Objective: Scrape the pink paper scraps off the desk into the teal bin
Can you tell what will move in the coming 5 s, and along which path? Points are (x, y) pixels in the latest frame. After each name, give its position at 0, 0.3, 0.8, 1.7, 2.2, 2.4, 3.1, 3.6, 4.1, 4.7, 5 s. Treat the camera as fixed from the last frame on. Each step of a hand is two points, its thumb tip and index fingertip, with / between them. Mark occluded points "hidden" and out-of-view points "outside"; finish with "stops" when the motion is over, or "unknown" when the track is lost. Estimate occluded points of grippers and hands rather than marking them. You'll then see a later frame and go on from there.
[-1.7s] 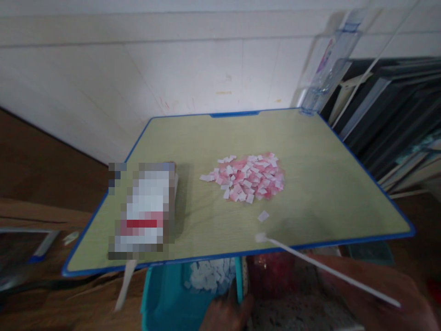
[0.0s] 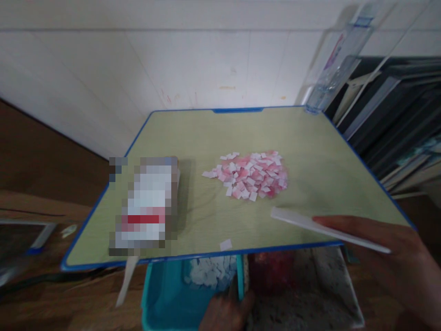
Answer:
white plastic scraper: (329, 231) (319, 233) (303, 244) (255, 236) (240, 258) (232, 268) (253, 268) (238, 284) (248, 263) (355, 214) (321, 187)
small pale paper scrap: (225, 245) (225, 245) (225, 245) (225, 245) (225, 245) (225, 245) (206, 257) hidden hidden hidden hidden
small pale paper scrap: (274, 212) (266, 217) hidden hidden hidden hidden (198, 253) hidden hidden hidden hidden
left hand: (242, 328)/(251, 299) outside/(250, 297) outside/(250, 299) outside/(251, 298) outside/(256, 294) outside/(257, 289) outside/(256, 298) (256, 315)/(255, 299) (245, 311)/(252, 295) (237, 314)/(250, 290) (234, 310)/(249, 294)
right hand: (338, 241)/(321, 234) (329, 241)/(313, 233) (330, 239)/(304, 236) (286, 240)/(258, 236) (260, 259)/(237, 261) (256, 265)/(233, 265) (263, 279)/(241, 281) (255, 281)/(231, 284) (261, 269)/(243, 267) (351, 224)/(346, 220) (324, 196)/(319, 187)

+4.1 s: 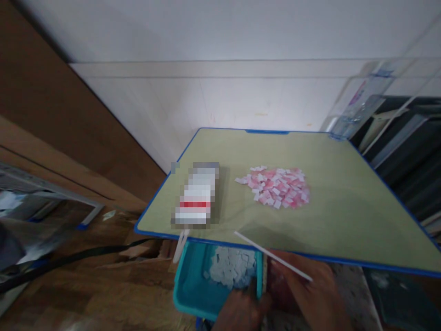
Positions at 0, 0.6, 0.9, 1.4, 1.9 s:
white plastic scraper: (273, 256) (381, 237) (345, 206) (306, 218) (313, 230)
left hand: (258, 321)/(266, 306) (250, 320)/(264, 301) (248, 316)/(263, 305) (252, 326)/(264, 305) outside/(266, 302)
right hand: (284, 261)/(268, 259) (376, 245)/(372, 242) (348, 215)/(343, 206) (317, 225)/(309, 219) (324, 240)/(311, 227)

